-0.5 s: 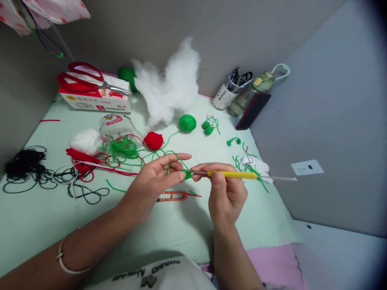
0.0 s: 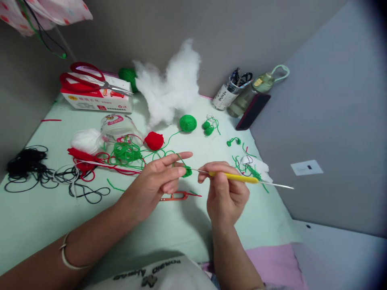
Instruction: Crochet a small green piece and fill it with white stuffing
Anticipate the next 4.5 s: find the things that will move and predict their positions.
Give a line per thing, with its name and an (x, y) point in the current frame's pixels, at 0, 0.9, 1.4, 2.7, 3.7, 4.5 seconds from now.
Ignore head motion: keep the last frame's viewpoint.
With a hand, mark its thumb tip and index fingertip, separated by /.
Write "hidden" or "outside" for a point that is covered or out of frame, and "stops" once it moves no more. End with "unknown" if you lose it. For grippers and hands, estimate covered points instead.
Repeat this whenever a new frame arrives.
yellow crochet hook: (235, 177) (228, 168) (218, 205) (225, 170) (237, 177) (218, 175)
right hand: (217, 173)/(204, 170) (217, 165)/(205, 167) (195, 184)/(186, 176) (211, 167)/(202, 166) (217, 173)/(207, 170) (204, 169)/(195, 166)

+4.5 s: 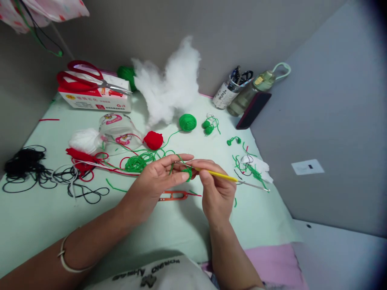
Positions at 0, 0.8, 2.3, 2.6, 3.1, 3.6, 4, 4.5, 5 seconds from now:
yellow crochet hook: (218, 175) (233, 184) (204, 167) (203, 171) (191, 191) (185, 166) (176, 168) (168, 182) (175, 183)
small green crochet piece: (188, 173) (185, 172) (174, 177) (172, 181) (163, 192) (167, 174) (163, 166) (159, 172) (165, 166)
left hand: (192, 172)/(194, 158) (186, 168)/(188, 155) (181, 172)/(173, 172) (180, 181)/(170, 174) (173, 184)/(163, 184) (174, 168)/(167, 167) (167, 159)/(161, 159) (166, 163)/(160, 170) (168, 159)/(166, 170)
right hand: (204, 169)/(195, 166) (214, 178)/(202, 170) (193, 177)/(186, 171) (179, 184)/(173, 190) (180, 185)/(178, 198) (184, 168)/(181, 178) (178, 160)/(179, 168) (161, 168)/(166, 180) (174, 161)/(176, 170)

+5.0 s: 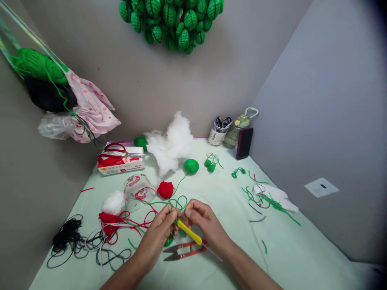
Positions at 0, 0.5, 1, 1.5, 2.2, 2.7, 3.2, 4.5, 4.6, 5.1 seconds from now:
yellow crochet hook: (189, 233) (188, 242) (188, 239) (195, 237) (192, 241) (190, 243) (195, 245) (195, 252) (196, 254) (198, 261)
small green crochet piece: (178, 216) (181, 217) (183, 213) (184, 215) (183, 218) (180, 221) (186, 218) (183, 221) (184, 223) (186, 225)
red and white cardboard box: (121, 164) (121, 164) (121, 164) (123, 162) (118, 145) stops
red-handled scissors: (119, 154) (119, 154) (119, 154) (113, 151) (108, 138) (115, 138) stops
left hand: (180, 208)/(179, 219) (186, 219)/(177, 220) (180, 240)/(183, 215) (136, 164)/(138, 149) (134, 144)/(133, 135) (148, 160)/(145, 152) (190, 224)/(181, 218) (184, 218)/(182, 216) (184, 219)/(184, 219) (183, 220)/(187, 223)
right hand: (184, 209)/(188, 218) (184, 218)/(182, 225) (187, 213)/(188, 219) (187, 215)/(187, 221) (185, 220)/(186, 226) (183, 219)/(186, 225) (187, 215)/(189, 221) (188, 221)/(180, 217) (189, 218)/(181, 215) (185, 218)/(188, 221)

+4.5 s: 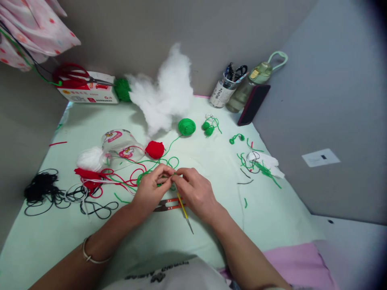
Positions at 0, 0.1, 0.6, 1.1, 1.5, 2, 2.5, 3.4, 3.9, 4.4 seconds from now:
yellow crochet hook: (183, 206) (183, 208) (185, 213) (187, 216) (186, 208) (185, 206) (185, 206) (180, 211) stops
orange thread snips: (169, 205) (169, 205) (169, 205) (169, 205) (169, 205) (169, 205) (169, 205) (169, 205) (183, 203) (203, 180)
left hand: (174, 178)/(172, 176) (174, 178)/(174, 179) (172, 179)/(177, 183) (173, 182)/(175, 183) (177, 179)/(174, 183) (177, 179)/(173, 182) (176, 178)/(172, 175) (173, 176)/(167, 173) stops
right hand: (179, 181)/(170, 177) (180, 179)/(171, 175) (175, 178)/(178, 181) (176, 179)/(178, 182) (178, 180)/(177, 180) (180, 178)/(178, 182) (179, 179)/(180, 182) (184, 195)/(182, 189) (195, 202)/(188, 203) (213, 185)/(204, 180)

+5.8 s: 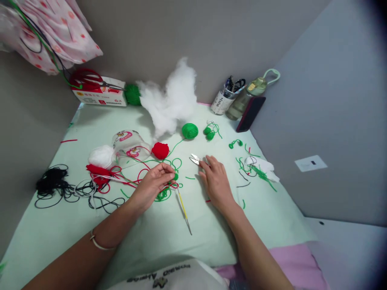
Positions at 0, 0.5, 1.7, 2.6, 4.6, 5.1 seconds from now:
yellow crochet hook: (183, 208) (183, 208) (174, 210) (208, 171) hidden (246, 162)
small green crochet piece: (175, 176) (176, 178) (176, 175) (183, 178) hidden (222, 164)
orange thread snips: (200, 162) (211, 165) stops
clear plastic cup: (130, 146) (130, 146) (130, 146) (130, 146) (130, 146) (134, 153)
tangled green yarn bundle: (163, 193) (163, 193) (163, 193) (163, 193) hidden (147, 205)
left hand: (178, 174)/(172, 172) (179, 175)/(172, 174) (177, 176)/(174, 172) (186, 180)/(180, 178) unknown
right hand: (202, 168)/(199, 161) (187, 170)/(182, 174) (179, 190)/(174, 192) (191, 170)/(187, 170) unknown

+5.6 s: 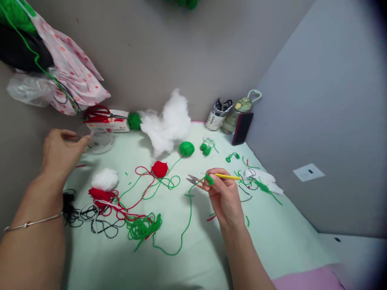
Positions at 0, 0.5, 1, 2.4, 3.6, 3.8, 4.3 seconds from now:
yellow crochet hook: (226, 176) (221, 177) (215, 196) (213, 187) (216, 185) (215, 188) (222, 183)
small green crochet piece: (209, 179) (204, 180) (189, 194) (189, 182) (188, 186) stops
left hand: (95, 138)/(84, 139) (129, 147)/(126, 146) (161, 160)/(178, 172) (190, 183)/(190, 174) (190, 185)/(186, 169) (191, 186)/(188, 171) (187, 183)/(187, 172)
right hand: (210, 173)/(211, 174) (204, 176)/(205, 175) (193, 188)/(193, 189) (192, 182)/(195, 180) (200, 183)/(194, 182) (200, 184)/(194, 181) (210, 182)/(200, 184)

